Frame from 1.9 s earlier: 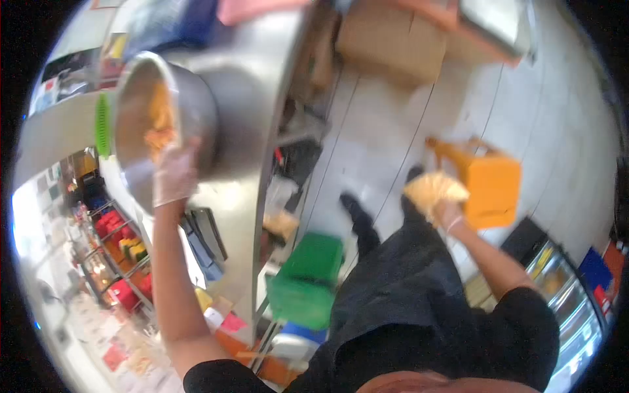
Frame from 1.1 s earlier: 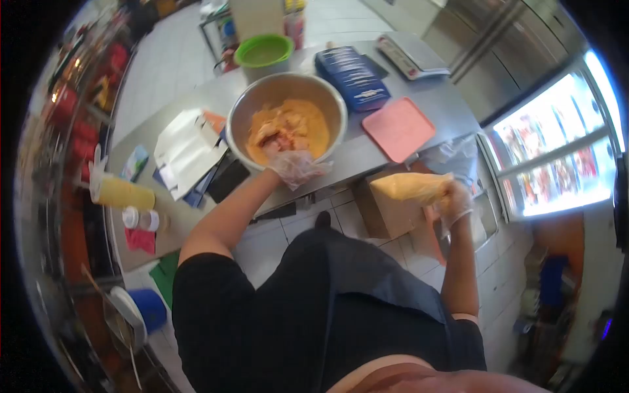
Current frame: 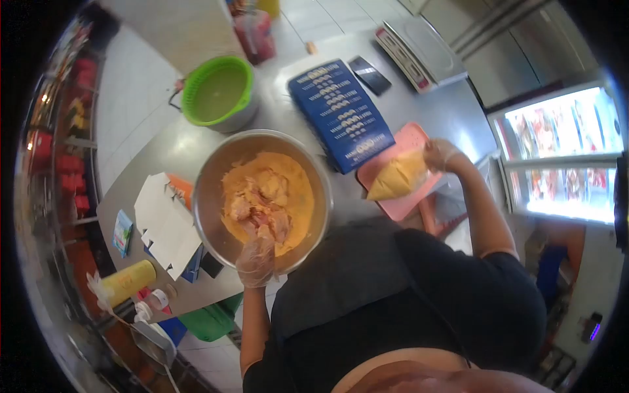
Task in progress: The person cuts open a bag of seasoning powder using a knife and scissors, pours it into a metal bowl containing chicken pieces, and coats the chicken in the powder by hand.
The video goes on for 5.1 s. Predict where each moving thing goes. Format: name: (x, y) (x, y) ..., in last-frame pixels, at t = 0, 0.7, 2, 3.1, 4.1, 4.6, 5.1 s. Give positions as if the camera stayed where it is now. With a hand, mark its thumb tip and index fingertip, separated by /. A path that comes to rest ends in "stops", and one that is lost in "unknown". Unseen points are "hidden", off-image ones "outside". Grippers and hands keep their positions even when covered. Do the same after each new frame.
large metal bowl of chicken: (261, 201) (258, 204) (290, 185) stops
plastic bag of orange seasoning powder: (399, 176) (413, 168) (413, 168) (439, 186) (420, 178) (434, 179) (434, 184)
large kitchen knife: (312, 48) (312, 48) (442, 116) (470, 191) (447, 181) (435, 178) (437, 174)
left hand: (270, 246)/(265, 242) (267, 250)/(265, 250) (244, 235)/(250, 217) (443, 175)/(447, 172) (427, 168)/(425, 164) (437, 171)/(438, 166) (441, 174)/(441, 172)
right hand: (431, 163)/(434, 162) (340, 50)/(334, 46) (467, 144)/(472, 151) (466, 220)/(456, 226) (453, 214)/(448, 217) (447, 209)/(437, 217) (446, 214)/(442, 216)

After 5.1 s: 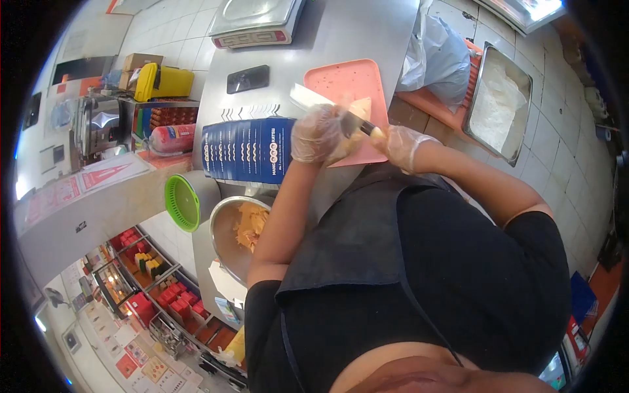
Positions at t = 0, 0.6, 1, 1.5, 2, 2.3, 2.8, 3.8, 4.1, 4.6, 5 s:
plastic bag of orange seasoning powder: (352, 123) (348, 127) (344, 131) (353, 116) (338, 127) (339, 126) (332, 130) (343, 137) (348, 147) (360, 137) (361, 135)
large kitchen knife: (340, 114) (346, 117) (355, 123) (347, 108) (361, 88) (367, 91) (374, 96) (344, 131) (357, 129) (341, 128) (352, 125)
left hand: (337, 116)/(335, 113) (332, 112)/(338, 106) (327, 108)/(329, 103) (341, 109)/(344, 99) (313, 120)/(308, 116) (316, 109)/(309, 104) (298, 118)/(301, 109) (338, 127)/(341, 124) (329, 136)/(329, 129) (339, 132)/(337, 136) (341, 127)/(344, 117)
right hand: (379, 148)/(384, 150) (389, 152)/(389, 151) (383, 144)/(393, 155) (374, 136)/(384, 144) (400, 119)/(398, 122) (402, 127)/(398, 126) (405, 134)/(404, 138) (386, 167)/(382, 163) (395, 155)/(401, 163) (380, 149)/(387, 156) (379, 144)/(393, 163)

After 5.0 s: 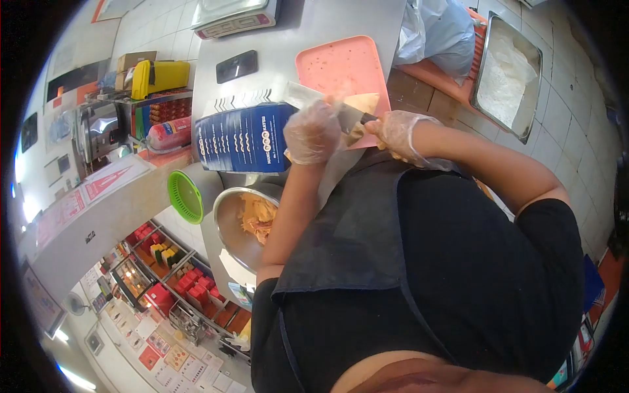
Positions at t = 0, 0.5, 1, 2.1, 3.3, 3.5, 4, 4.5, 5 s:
plastic bag of orange seasoning powder: (354, 118) (344, 103) (329, 98) (327, 108) (317, 125) (311, 131) (305, 127) (317, 134) (306, 142)
large kitchen knife: (340, 110) (340, 105) (335, 108) (352, 84) (354, 92) (374, 91) (362, 117) (341, 51) (325, 84)
left hand: (331, 111)/(332, 101) (323, 98)/(324, 100) (305, 84)/(306, 77) (299, 91)/(296, 88) (335, 134)/(333, 129) (301, 137)/(298, 132) (324, 151)/(315, 148) (331, 156)/(337, 152) (295, 132)/(279, 130)
right hand: (371, 129)/(389, 148) (387, 151)/(379, 140) (383, 148)/(379, 140) (397, 117)/(400, 119) (398, 101)/(398, 84) (411, 99)/(412, 86) (395, 120)/(395, 101) (374, 79)/(378, 75) (351, 104)/(355, 110)

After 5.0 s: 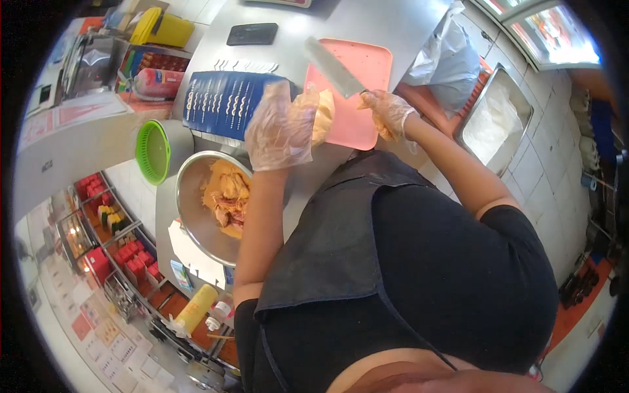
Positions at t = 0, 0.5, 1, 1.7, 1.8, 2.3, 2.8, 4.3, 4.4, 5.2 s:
plastic bag of orange seasoning powder: (316, 115) (319, 125) (342, 127) (327, 121) (326, 117) (261, 202) (225, 320) (315, 339) (318, 344) (372, 364)
large kitchen knife: (340, 74) (330, 98) (322, 100) (354, 109) (357, 83) (346, 53) stops
left hand: (310, 102)/(293, 95) (300, 107)/(299, 103) (333, 100)/(334, 100) (323, 99)/(325, 93) (316, 104)/(314, 99) (257, 201)/(243, 193) (209, 324)/(199, 325) (316, 347)/(312, 348) (322, 351)/(318, 352) (366, 366)/(370, 364)
right hand: (363, 97)/(362, 105) (367, 121)/(367, 133) (359, 133)/(368, 124) (379, 136)/(376, 124) (380, 118)/(378, 107) (340, 101)/(337, 82) (214, 301)/(208, 302) (309, 330)/(308, 330) (312, 335)/(311, 335) (334, 307)/(319, 282)

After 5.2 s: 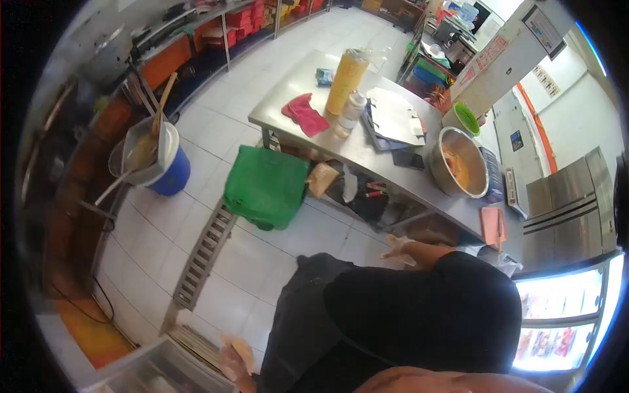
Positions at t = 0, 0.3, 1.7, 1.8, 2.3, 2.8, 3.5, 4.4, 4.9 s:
plastic bag of orange seasoning powder: (239, 354) hidden (122, 100) (133, 88) (167, 40) (200, 7) outside stops
left hand: (229, 346)/(232, 351) (200, 313)/(203, 320) (117, 101)/(115, 106) (126, 85)/(124, 90) (164, 37)/(163, 40) (198, 5)/(196, 6) outside stops
right hand: (381, 258)/(391, 237) (296, 214)/(306, 187) (203, 98)/(220, 90) (204, 77)/(219, 67) (228, 50)/(242, 46) (254, 51)/(264, 61) (252, 8)/(257, 9) outside outside

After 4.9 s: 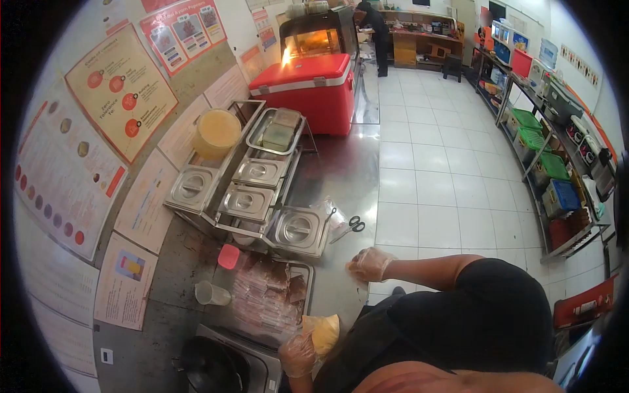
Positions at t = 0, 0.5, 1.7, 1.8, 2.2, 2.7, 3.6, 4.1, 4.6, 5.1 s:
plastic bag of orange seasoning powder: (320, 332) (321, 332) (327, 335) (327, 334) (326, 339) (335, 328) (334, 327) (332, 330) stops
black-handled scissors: (350, 227) (350, 227) (351, 231) (352, 235) (363, 256) (366, 268) (346, 306) (337, 320) (335, 324) (350, 274)
left hand: (309, 334)/(309, 338) (309, 336)/(309, 338) (315, 336)/(306, 340) (313, 336)/(306, 340) (316, 339)/(312, 342) (320, 330)/(319, 332) (319, 329)/(318, 328) (317, 333)/(319, 330) (308, 337)/(305, 336) (317, 340)/(304, 336)
right hand: (357, 271)/(358, 268) (374, 264)/(376, 263) (360, 234)/(362, 229) (362, 237)/(365, 234) (376, 257)/(373, 255) (376, 285)/(385, 273) (361, 313)/(350, 298) (349, 320)/(349, 308) (353, 322)/(350, 311) (358, 284)/(361, 270)

